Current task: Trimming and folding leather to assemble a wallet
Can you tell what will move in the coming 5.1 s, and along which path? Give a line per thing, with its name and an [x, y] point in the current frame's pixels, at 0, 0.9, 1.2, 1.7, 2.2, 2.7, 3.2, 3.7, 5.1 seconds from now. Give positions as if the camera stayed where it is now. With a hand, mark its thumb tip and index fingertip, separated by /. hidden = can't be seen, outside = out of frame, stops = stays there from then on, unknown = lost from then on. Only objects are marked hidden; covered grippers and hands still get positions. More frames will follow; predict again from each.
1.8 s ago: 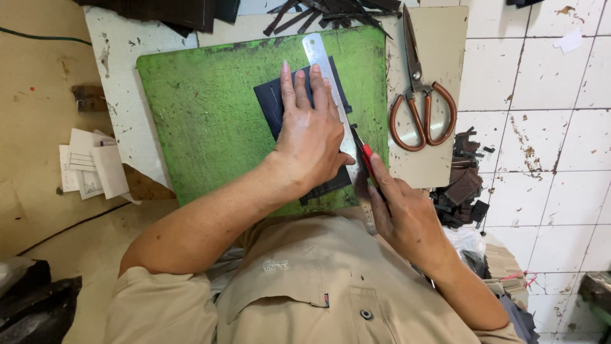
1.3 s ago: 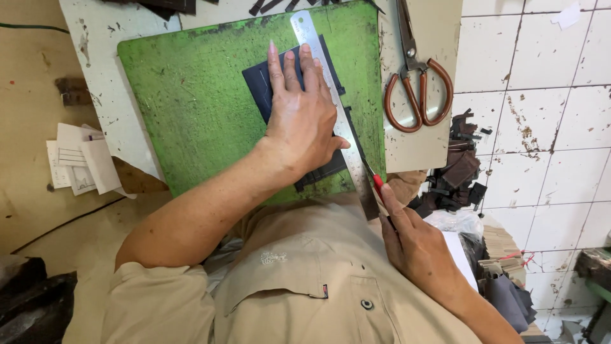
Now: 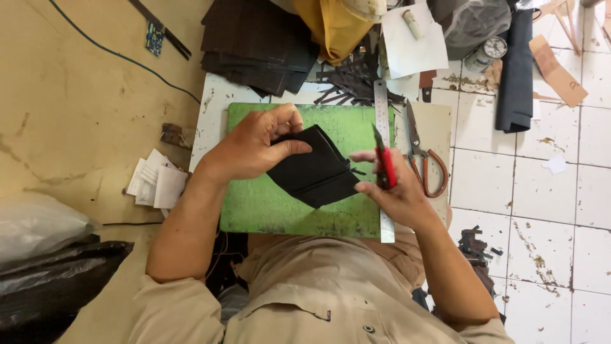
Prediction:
black leather wallet: [312, 167] [311, 167] [311, 170] [312, 188] [323, 174] [322, 170] stops
steel ruler: [384, 161] [384, 161] [384, 149] [387, 157] [385, 166] [363, 171] stops
red utility knife: [386, 164] [413, 174] [406, 215] [402, 237] [394, 254] [377, 255] stops
left hand: [310, 146]/[299, 135] [268, 152]/[246, 143] [343, 188]/[338, 141] [343, 178]/[336, 154] [350, 148]/[344, 143] [366, 186]/[357, 150] [366, 184]/[358, 148] [366, 185]/[357, 149] [368, 195]/[356, 150]
right hand: [355, 181]/[376, 172] [387, 184]/[412, 177] [380, 224]/[404, 224] [390, 240]/[405, 212] [386, 251]/[399, 222] [372, 254]/[379, 224] stops

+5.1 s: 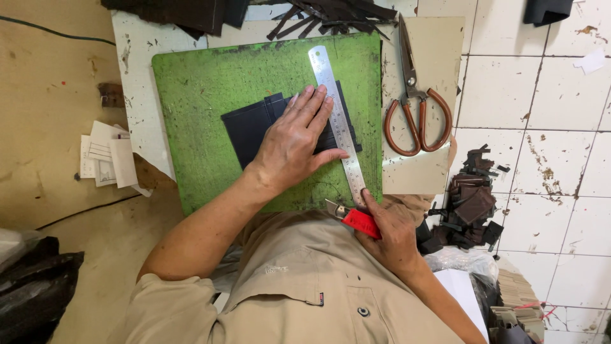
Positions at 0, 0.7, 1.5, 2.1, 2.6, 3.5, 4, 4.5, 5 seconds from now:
steel ruler: [338, 128] [336, 129] [337, 145] [335, 144] [337, 143] [334, 142] [335, 146] stops
red utility knife: [358, 220] [357, 220] [347, 125] [338, 125] [362, 183] [343, 151] [370, 159] [335, 115] [367, 190]
right hand: [358, 221]/[362, 191] [356, 221]/[360, 191] [350, 153]/[358, 114] [344, 158]/[342, 118] [371, 217]/[373, 183] [352, 184]/[348, 148] [379, 195]/[385, 155] [344, 146]/[340, 105] [366, 211]/[368, 177]

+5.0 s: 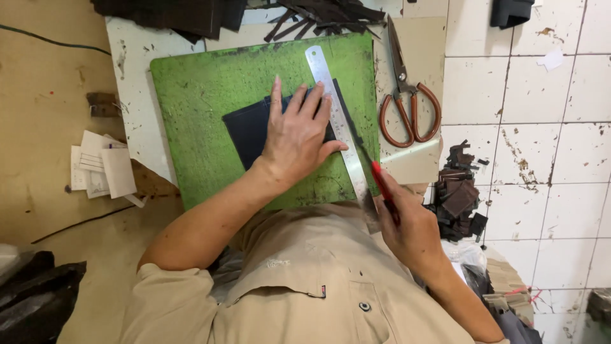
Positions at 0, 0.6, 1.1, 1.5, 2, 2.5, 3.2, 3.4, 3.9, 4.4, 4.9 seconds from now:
black leather wallet: [287, 129] [286, 155] [267, 160] [274, 156] [270, 157] [262, 150] [292, 142] [288, 144] [295, 157] [288, 155] [289, 154]
steel ruler: [344, 140] [346, 118] [335, 112] stops
red utility knife: [379, 177] [379, 171] [369, 112] [397, 30] [357, 56] [357, 27] [342, 75] stops
thin black leather strip: hidden [360, 112] [352, 102] [358, 68] [349, 74] hidden hidden hidden hidden hidden hidden
left hand: [345, 147]/[327, 96] [287, 119]/[289, 118] [307, 156]/[311, 148] [258, 168]/[201, 140] [246, 160]/[224, 149] [230, 145]/[212, 120] [288, 154]/[271, 127] [296, 153]/[278, 133] [299, 168]/[284, 145] [298, 162]/[274, 135] [287, 161]/[278, 137]
right hand: [376, 200]/[377, 167] [360, 180]/[382, 154] [361, 129]/[376, 115] [387, 46]/[393, 50] [358, 77]/[369, 64] [353, 53]/[367, 34] [330, 135]/[335, 139] [328, 141]/[331, 143] [346, 156]/[341, 157] [331, 158]/[331, 165] [414, 116]/[449, 81]

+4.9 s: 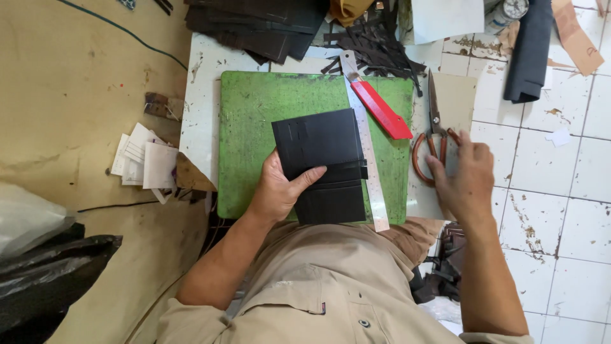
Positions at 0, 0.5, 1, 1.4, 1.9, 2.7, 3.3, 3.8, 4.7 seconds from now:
black leather wallet: [322, 168] [317, 159] [316, 161] [318, 166] [317, 167] [318, 166] [318, 167] [317, 167] [307, 150]
scissors with brown handles: [436, 129] [421, 175] [371, 218] [372, 219] [373, 220] [373, 218] [373, 218] [384, 197] [388, 174]
left hand: [321, 173]/[316, 151] [309, 157]/[304, 134] [311, 160]/[302, 140] [314, 166]/[306, 150] [314, 168]/[307, 146] [315, 168]/[309, 148] [316, 169]/[310, 150] [315, 167]/[308, 148] [325, 182]/[303, 147]
right hand: [431, 156]/[464, 130] [401, 203]/[406, 170] [367, 240]/[351, 220] [364, 238]/[353, 225] [365, 237]/[354, 225] [359, 231]/[352, 224] [360, 227]/[356, 225] [380, 209]/[368, 201] [388, 191]/[374, 151]

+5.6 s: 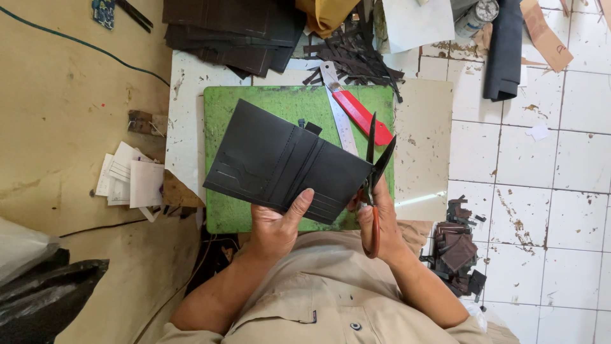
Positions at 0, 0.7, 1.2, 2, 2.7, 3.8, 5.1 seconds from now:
black leather wallet: [289, 163] [288, 162] [283, 159] [297, 157] [312, 205] stops
scissors with brown handles: [369, 186] [369, 187] [369, 191] [386, 178] [369, 180] stops
left hand: [313, 197]/[295, 163] [310, 197]/[292, 164] [304, 194]/[292, 162] [312, 195]/[306, 165] [303, 197]/[305, 167] [302, 200]/[308, 168] [302, 200]/[309, 170]
right hand: [367, 205]/[362, 159] [367, 205]/[347, 187] [368, 212]/[357, 202] [371, 183]/[365, 178] [371, 199]/[345, 176] [366, 205]/[347, 176] [368, 204]/[363, 198]

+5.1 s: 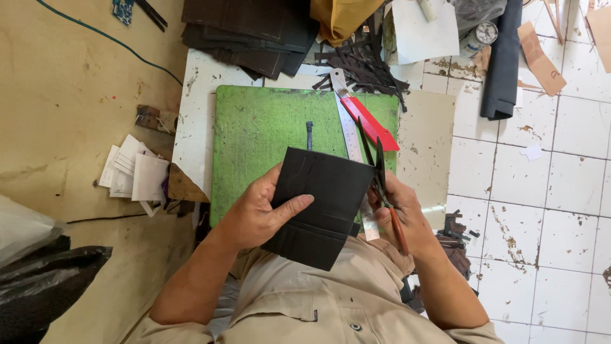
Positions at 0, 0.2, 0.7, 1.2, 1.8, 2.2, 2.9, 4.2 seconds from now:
black leather wallet: [318, 210] [317, 210] [316, 211] [336, 196] [388, 191] [521, 172] hidden hidden
steel ruler: [354, 153] [354, 153] [354, 153] [354, 153] [354, 153] [354, 153] [354, 153] [369, 164]
red utility knife: [368, 122] [368, 122] [368, 122] [368, 122] [368, 122] [368, 122] [356, 116] [396, 241]
scissors with brown handles: [380, 188] [382, 190] [388, 192] [423, 140] [416, 141] stops
left hand: [311, 201]/[319, 172] [310, 202]/[318, 173] [307, 203]/[317, 177] [333, 189]/[336, 162] [394, 193]/[397, 171] [363, 196]/[363, 170] [307, 135]/[299, 123] unknown
right hand: [376, 208]/[369, 203] [379, 214]/[373, 206] [388, 219]/[375, 205] [417, 155]/[430, 135] [411, 202]/[424, 177] [536, 181]/[555, 173] [351, 135]/[367, 113] [378, 252]/[394, 236]

